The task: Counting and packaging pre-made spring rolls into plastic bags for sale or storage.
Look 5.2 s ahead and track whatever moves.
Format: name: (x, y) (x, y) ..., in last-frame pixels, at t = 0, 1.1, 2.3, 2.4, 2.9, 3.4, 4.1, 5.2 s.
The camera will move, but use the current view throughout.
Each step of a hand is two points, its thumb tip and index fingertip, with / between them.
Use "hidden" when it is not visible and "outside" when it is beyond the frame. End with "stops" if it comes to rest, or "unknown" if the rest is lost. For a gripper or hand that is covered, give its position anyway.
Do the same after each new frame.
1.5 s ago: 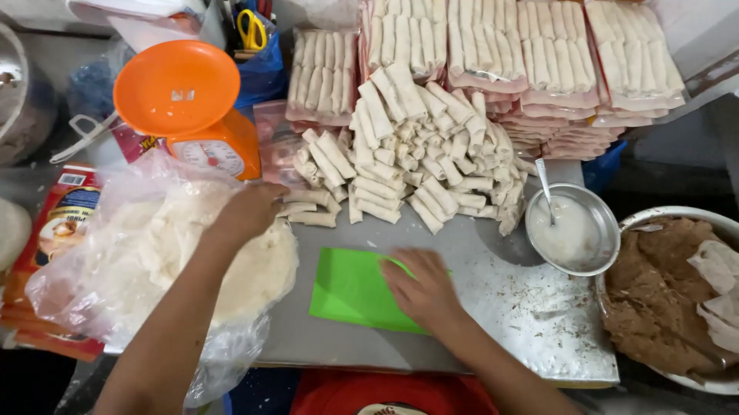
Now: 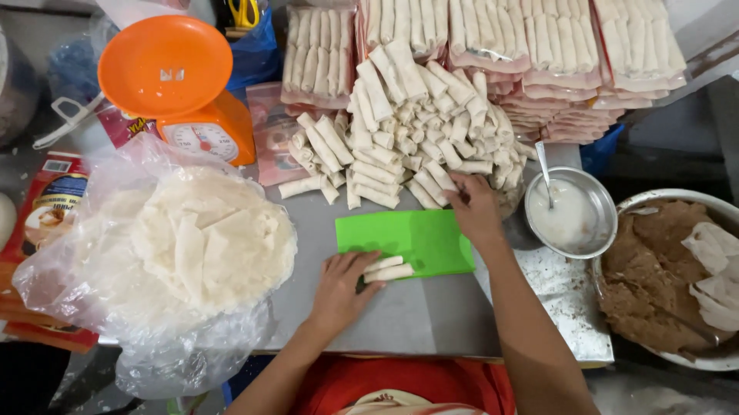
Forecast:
spring roll: (389, 273) (403, 291) (402, 294) (393, 294) (376, 284) stops
spring roll: (382, 264) (398, 280) (391, 285) (392, 284) (374, 272) stops
spring roll: (441, 178) (399, 271) (395, 275) (393, 272) (372, 261) stops
spring roll: hidden (401, 261) (395, 263) (392, 262) (371, 249) stops
spring roll: (423, 195) (422, 198) (394, 253) (392, 250) (370, 238) stops
spring roll: hidden hidden (396, 240) (393, 238) (367, 227) stops
spring roll: hidden hidden hidden hidden hidden (436, 222) (437, 286) (429, 290)
spring roll: hidden hidden hidden hidden hidden (333, 173) (439, 274) (429, 278)
spring roll: hidden hidden (473, 193) (473, 193) (473, 193) (473, 193) (473, 193) (431, 262)
left hand: (382, 286)/(380, 257) (412, 304)/(405, 255) (403, 285)/(359, 219) (370, 260)/(347, 220) (324, 148)/(339, 117) (324, 178)/(327, 175) (436, 295)/(432, 266) (352, 213)/(353, 209)
right hand: (444, 193)/(453, 177) (427, 213)/(433, 201) (426, 244)/(423, 220) (414, 255)/(416, 222) (352, 147)/(370, 127) (457, 233)/(450, 224) (479, 243)/(476, 238) (462, 269)/(441, 252)

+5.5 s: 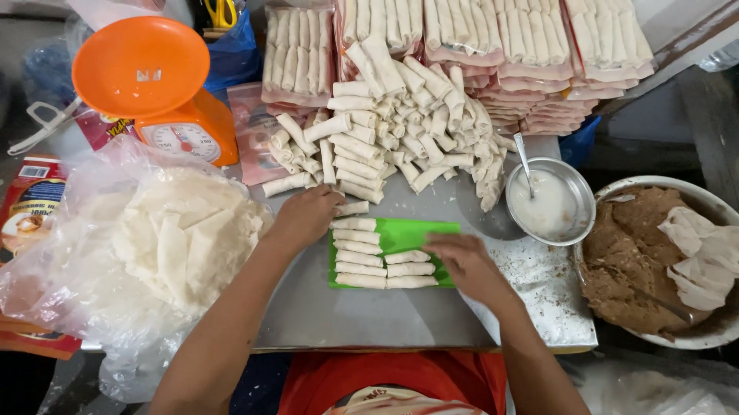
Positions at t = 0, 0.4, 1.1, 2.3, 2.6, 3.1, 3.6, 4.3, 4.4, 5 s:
red printed packaging bag: hidden hidden hidden hidden hidden hidden hidden hidden (280, 259) (337, 329)
spring roll: (349, 209) (421, 197) (411, 243) (404, 245) stops
spring roll: hidden hidden hidden (427, 185) (416, 226) (402, 226) stops
left hand: (336, 210)/(339, 203) (411, 213)/(411, 203) (431, 293)/(415, 238) (433, 293)/(417, 234) (433, 291)/(418, 239) (393, 253)/(370, 204) (260, 178)/(262, 162) (306, 211)/(314, 202) (362, 279)/(376, 245) (360, 287)/(341, 303)
right hand: (445, 251)/(423, 242) (412, 221)/(408, 210) (465, 177)/(464, 156) (435, 183)/(435, 174) (426, 230)/(420, 222) (436, 230)/(438, 207) (466, 234)/(470, 208) (386, 282)/(403, 227) (359, 296)/(384, 239) (393, 285)/(394, 283)

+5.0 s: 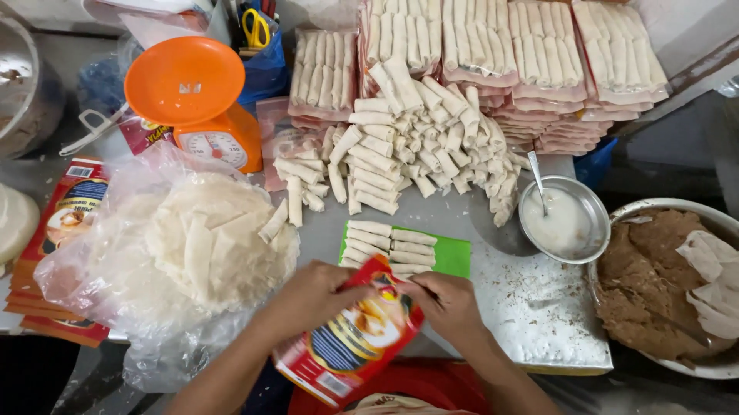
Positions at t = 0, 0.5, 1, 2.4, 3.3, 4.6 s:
green plastic sheet: (406, 261) (407, 264) (408, 265) (408, 263) (408, 263) (418, 287)
red printed packaging bag: (349, 331) (282, 264) (280, 272) (274, 287) (274, 287) (277, 275)
spring roll: (364, 268) (364, 268) (364, 268) hidden hidden (374, 280)
spring roll: (365, 257) (365, 257) (365, 257) hidden hidden (379, 273)
spring roll: (366, 248) (366, 248) (366, 248) hidden hidden (383, 264)
spring roll: (368, 239) (368, 239) (368, 239) hidden hidden (387, 255)
spring roll: (369, 228) (369, 228) (369, 228) hidden hidden (392, 249)
spring roll: (418, 279) (418, 279) hidden hidden hidden (401, 307)
left hand: (372, 291)/(353, 306) (322, 305)/(314, 278) (362, 289)/(344, 255) (397, 264)/(382, 221) (412, 273)/(393, 225) (330, 278)/(337, 256)
right hand: (404, 291)/(405, 289) (399, 320)/(402, 233) (376, 308)/(391, 231) (377, 302)/(392, 232) (376, 305)/(394, 228) (391, 318)/(412, 254)

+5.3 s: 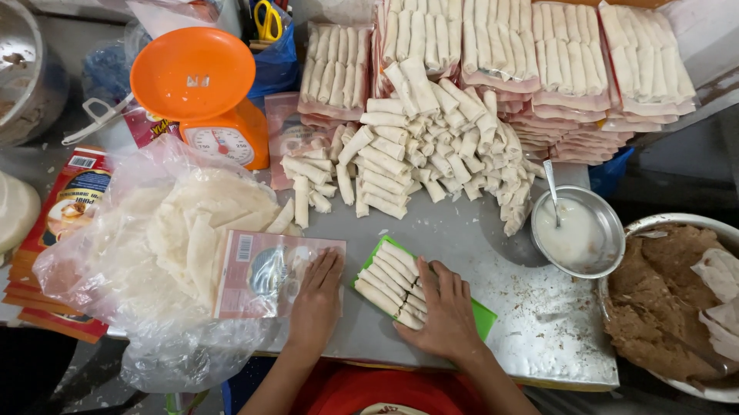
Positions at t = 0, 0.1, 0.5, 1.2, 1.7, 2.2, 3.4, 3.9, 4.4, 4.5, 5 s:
green plastic sheet: (425, 293) (425, 293) (425, 294) (433, 293) (417, 309) (383, 284) (616, 254) (385, 265) stops
red printed packaging bag: (281, 277) (281, 277) (281, 277) (298, 273) (314, 257) (360, 267) (460, 325) (292, 139) (193, 65) (194, 65) (188, 70)
left hand: (332, 282)/(340, 258) (332, 283)/(340, 259) (333, 281)/(338, 264) (339, 269)/(345, 260) (364, 271)/(366, 265) (400, 309)/(406, 308) (450, 337)/(456, 318) (240, 97)/(236, 118) (113, 50)/(124, 65) (117, 57)/(129, 69) (55, 91)/(71, 86)
right hand: (395, 324)/(420, 259) (395, 324)/(421, 259) (395, 324)/(421, 259) (404, 313)/(432, 259) (388, 339)/(405, 272) (396, 337)/(425, 274) (657, 238)/(660, 229) (441, 335)/(459, 301) (436, 338)/(454, 306) stops

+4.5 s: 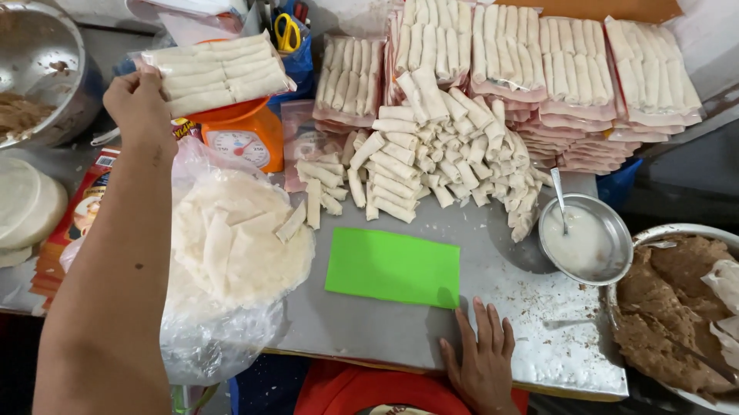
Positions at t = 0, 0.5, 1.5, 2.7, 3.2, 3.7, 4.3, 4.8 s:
green plastic sheet: (394, 267) (394, 267) (394, 267) (394, 267) (394, 267) (394, 267) (394, 267) (411, 278)
red printed packaging bag: (216, 74) (211, 78) (212, 75) (356, 74) stops
spring roll: hidden hidden hidden hidden (371, 152) (374, 278) (358, 299) (380, 301)
spring roll: hidden hidden hidden hidden (305, 162) (357, 234) (360, 288) (384, 290)
left hand: (147, 65)/(157, 76) (89, 96)/(103, 91) (152, 77)/(166, 103) (304, 176)/(319, 167) (303, 175)/(307, 166) (350, 250)/(353, 225) (358, 309)/(366, 277) (383, 314)/(387, 277)
right hand: (442, 343)/(459, 311) (444, 341)/(462, 313) (441, 339)/(460, 312) (419, 242)/(411, 229) (385, 168)/(381, 158) (388, 290)/(381, 275) (404, 211)/(413, 191) (401, 199)/(415, 181)

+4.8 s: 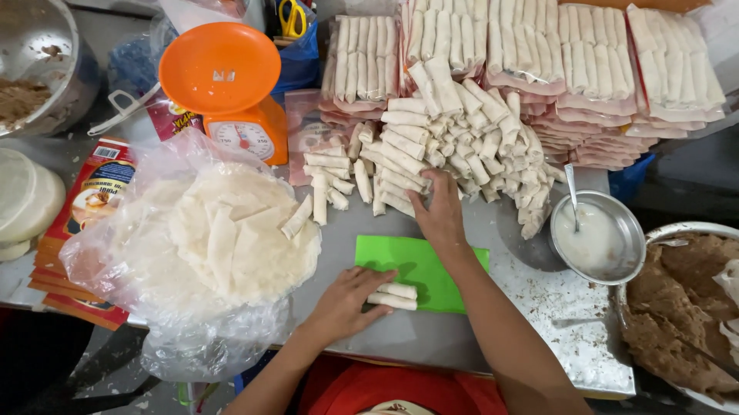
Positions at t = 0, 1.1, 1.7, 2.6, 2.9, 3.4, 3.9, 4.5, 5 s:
spring roll: (406, 179) (401, 281) (400, 285) (400, 285) (400, 285) (400, 285) (400, 285) hidden hidden
spring roll: hidden hidden (404, 193) (396, 250) stops
spring roll: hidden hidden (401, 207) (414, 209) (458, 304) (446, 310) stops
spring roll: (320, 199) (320, 199) (320, 199) (319, 193) (401, 232) (447, 297) stops
spring roll: hidden hidden hidden hidden hidden hidden (543, 148) (445, 288) (448, 288)
spring roll: (297, 217) (297, 217) (297, 217) (297, 217) (297, 217) (297, 217) (306, 214) (445, 261) (447, 277)
left hand: (391, 311)/(395, 273) (411, 319)/(401, 261) (416, 318)/(402, 258) (322, 209)/(306, 183) (393, 253)/(397, 227) (440, 317)/(449, 295) (302, 224)/(297, 209) (430, 264)/(441, 254) (455, 330)/(451, 269)
right hand: (409, 193)/(425, 174) (419, 177)/(421, 168) (415, 205)/(417, 190) (429, 222)/(428, 209) (473, 303)/(460, 292) (524, 175)/(537, 149) (550, 162)/(554, 151) (470, 287)/(454, 276) (522, 148)/(523, 152)

